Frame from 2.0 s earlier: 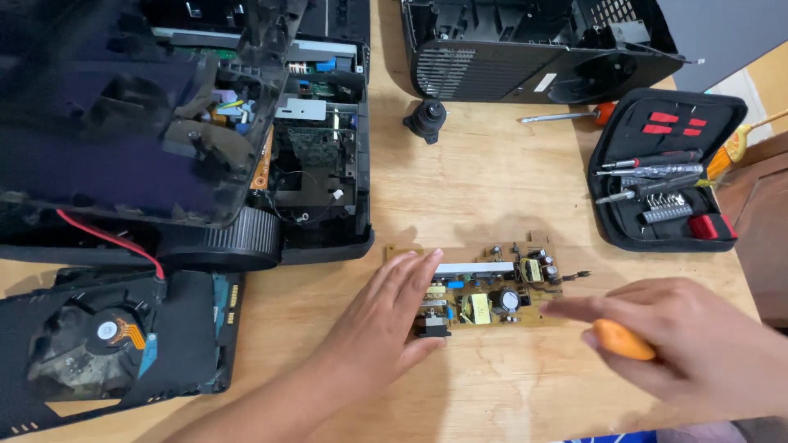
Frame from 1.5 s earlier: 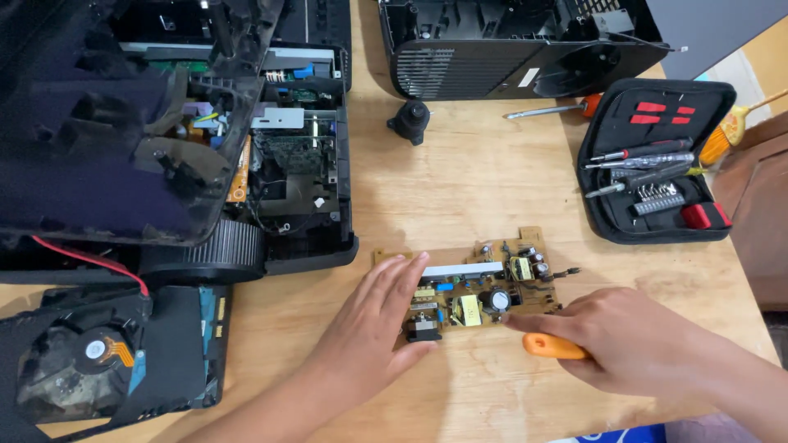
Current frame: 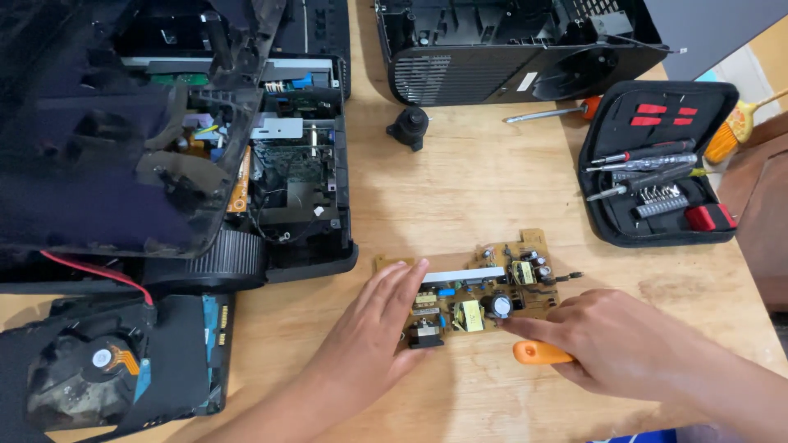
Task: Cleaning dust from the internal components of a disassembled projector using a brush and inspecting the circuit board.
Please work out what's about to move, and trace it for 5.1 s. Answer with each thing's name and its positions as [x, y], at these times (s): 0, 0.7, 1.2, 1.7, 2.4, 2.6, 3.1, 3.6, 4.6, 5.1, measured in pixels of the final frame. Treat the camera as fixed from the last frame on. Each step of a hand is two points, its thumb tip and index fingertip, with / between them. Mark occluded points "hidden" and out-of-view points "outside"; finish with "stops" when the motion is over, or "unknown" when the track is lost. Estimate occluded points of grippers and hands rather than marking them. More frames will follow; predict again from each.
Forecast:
orange-handled paint brush: [549, 353] [573, 358] [565, 357] [573, 357] [574, 356] [566, 360] [567, 356] [570, 357] [567, 356] [618, 344]
left hand: [430, 352]/[424, 266] [428, 353]/[426, 267] [427, 351]/[426, 267] [429, 349]/[425, 267] [427, 350]/[425, 267] [428, 349]/[426, 265] [430, 350]/[426, 267] [428, 350]/[426, 265] [430, 349]/[426, 266] [415, 351]/[437, 283]
right hand: [554, 359]/[505, 325] [572, 366]/[512, 323] [566, 363]/[506, 324] [573, 363]/[509, 321] [570, 362]/[510, 322] [572, 364]/[508, 322] [567, 363]/[513, 321] [566, 364]/[512, 323] [565, 361]/[510, 322] [595, 346]/[538, 301]

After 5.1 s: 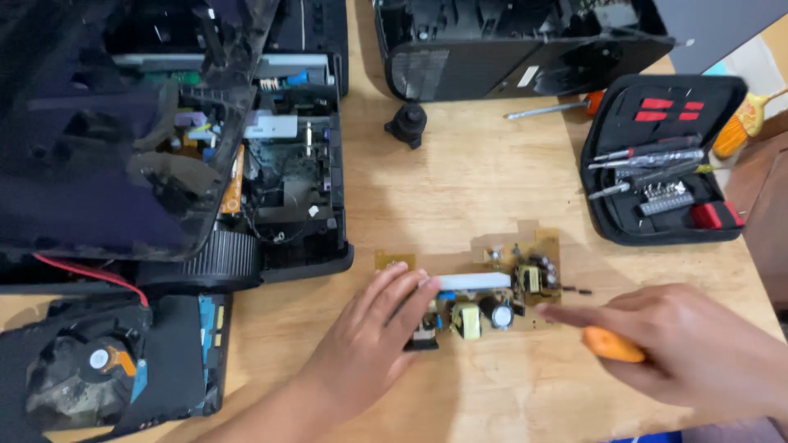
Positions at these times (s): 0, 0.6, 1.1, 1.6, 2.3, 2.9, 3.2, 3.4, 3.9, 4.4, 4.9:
orange-handled paint brush: [618, 347] [571, 280] [540, 240] [543, 243] [540, 240] [534, 242] [547, 235] [547, 236] [585, 241] stops
left hand: [413, 352]/[434, 285] [413, 331]/[443, 303] [413, 334]/[447, 307] [414, 334]/[447, 308] [413, 334]/[444, 307] [409, 332]/[442, 305] [409, 334]/[442, 306] [409, 331]/[442, 306] [402, 328]/[438, 300] [400, 328]/[440, 300] [402, 338]/[435, 293]
right hand: [595, 349]/[538, 302] [552, 286]/[516, 249] [516, 275]/[543, 269] [515, 274]/[569, 263] [510, 270]/[564, 259] [506, 269]/[560, 257] [515, 264]/[536, 270] [519, 266]/[534, 269] [559, 277]/[540, 257] [557, 272]/[534, 251] [559, 277]/[531, 253]

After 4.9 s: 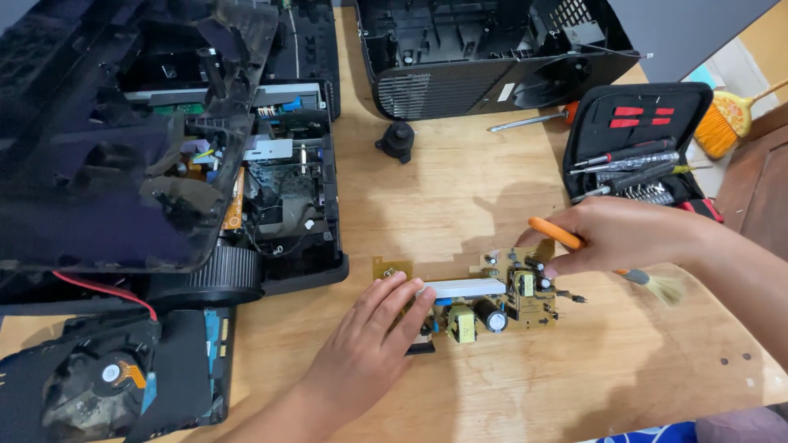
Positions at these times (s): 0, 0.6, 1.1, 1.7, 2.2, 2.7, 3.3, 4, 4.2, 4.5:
orange-handled paint brush: [570, 240] [568, 239] [558, 247] [552, 225] [526, 211] [585, 285] [497, 361] [437, 339] [420, 333] [415, 338]
yellow-brown power supply circuit board: [469, 297] [468, 297] [467, 297] [468, 298] [467, 298] [461, 300] [453, 300] [410, 314] stops
left hand: [401, 340]/[429, 293] [411, 350]/[428, 288] [409, 348]/[427, 285] [411, 351]/[428, 288] [405, 350]/[426, 285] [415, 354]/[416, 277] [418, 354]/[412, 268] [409, 357]/[390, 259] [402, 358]/[385, 255] [373, 346]/[385, 251]
right hand: [547, 275]/[520, 254] [545, 275]/[517, 250] [539, 279]/[519, 250] [524, 252]/[506, 236] [498, 233]/[518, 215] [550, 299]/[514, 264] [452, 354]/[464, 359] [390, 364]/[420, 354] [377, 372]/[403, 356] [382, 387]/[392, 372]

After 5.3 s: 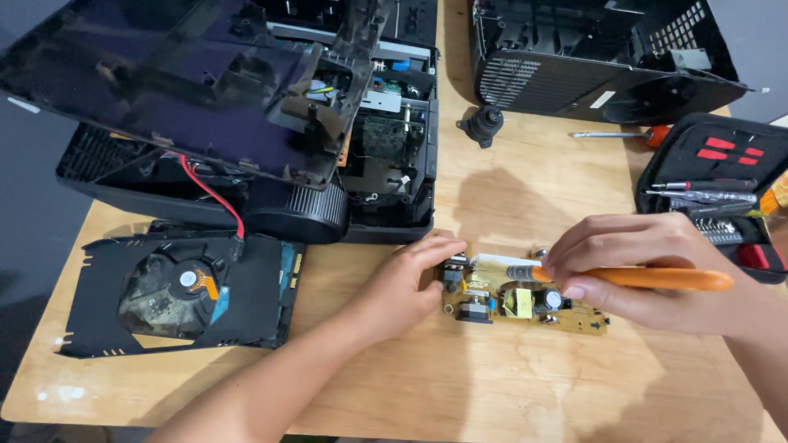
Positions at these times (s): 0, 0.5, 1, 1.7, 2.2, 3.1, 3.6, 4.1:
orange-handled paint brush: [608, 276] [557, 298] [527, 342] [529, 333] [595, 272] [579, 246] [543, 249] [569, 269]
yellow-brown power supply circuit board: [522, 295] [500, 298] [494, 282] [492, 280] [517, 291] [515, 277] [514, 279] [519, 290]
left hand: [438, 286]/[465, 245] [427, 278]/[466, 245] [431, 270]/[465, 245] [425, 278]/[465, 244] [425, 287]/[466, 246] [451, 296]/[460, 248] [456, 298]/[463, 251] [476, 331]/[486, 264]
right hand: [565, 289]/[557, 288] [516, 322]/[505, 310] [485, 355]/[488, 354] [485, 354]/[490, 357] [558, 287]/[546, 284] [551, 262]/[542, 254] [513, 259]/[503, 243] [535, 275]/[520, 258]

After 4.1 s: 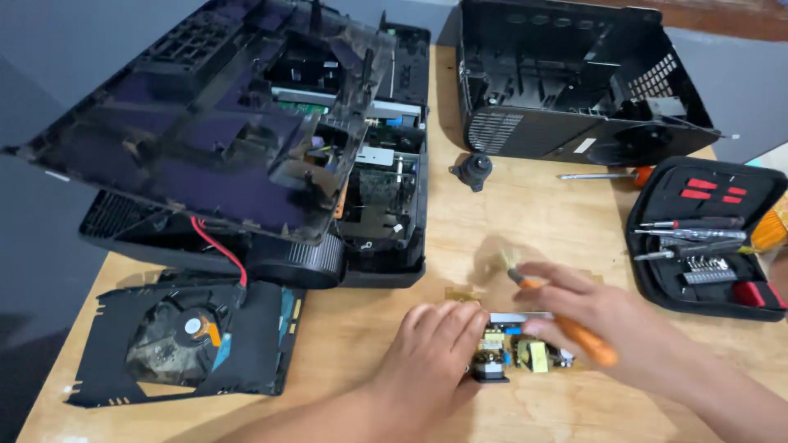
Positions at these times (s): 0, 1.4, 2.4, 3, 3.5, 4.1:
orange-handled paint brush: [564, 320] [557, 315] [620, 351] [594, 340] [644, 350] [564, 291]
yellow-brown power supply circuit board: [517, 340] [559, 357] [541, 347] [548, 342] [547, 341] [563, 340]
left hand: [477, 381]/[484, 313] [507, 367]/[528, 354] [499, 355]/[511, 336] [480, 346]/[506, 327] [482, 346]/[507, 325] [500, 353]/[517, 334]
right hand: [531, 325]/[516, 307] [523, 340]/[516, 303] [609, 358]/[572, 346] [631, 386]/[590, 375] [638, 365]/[596, 353] [520, 304]/[503, 289]

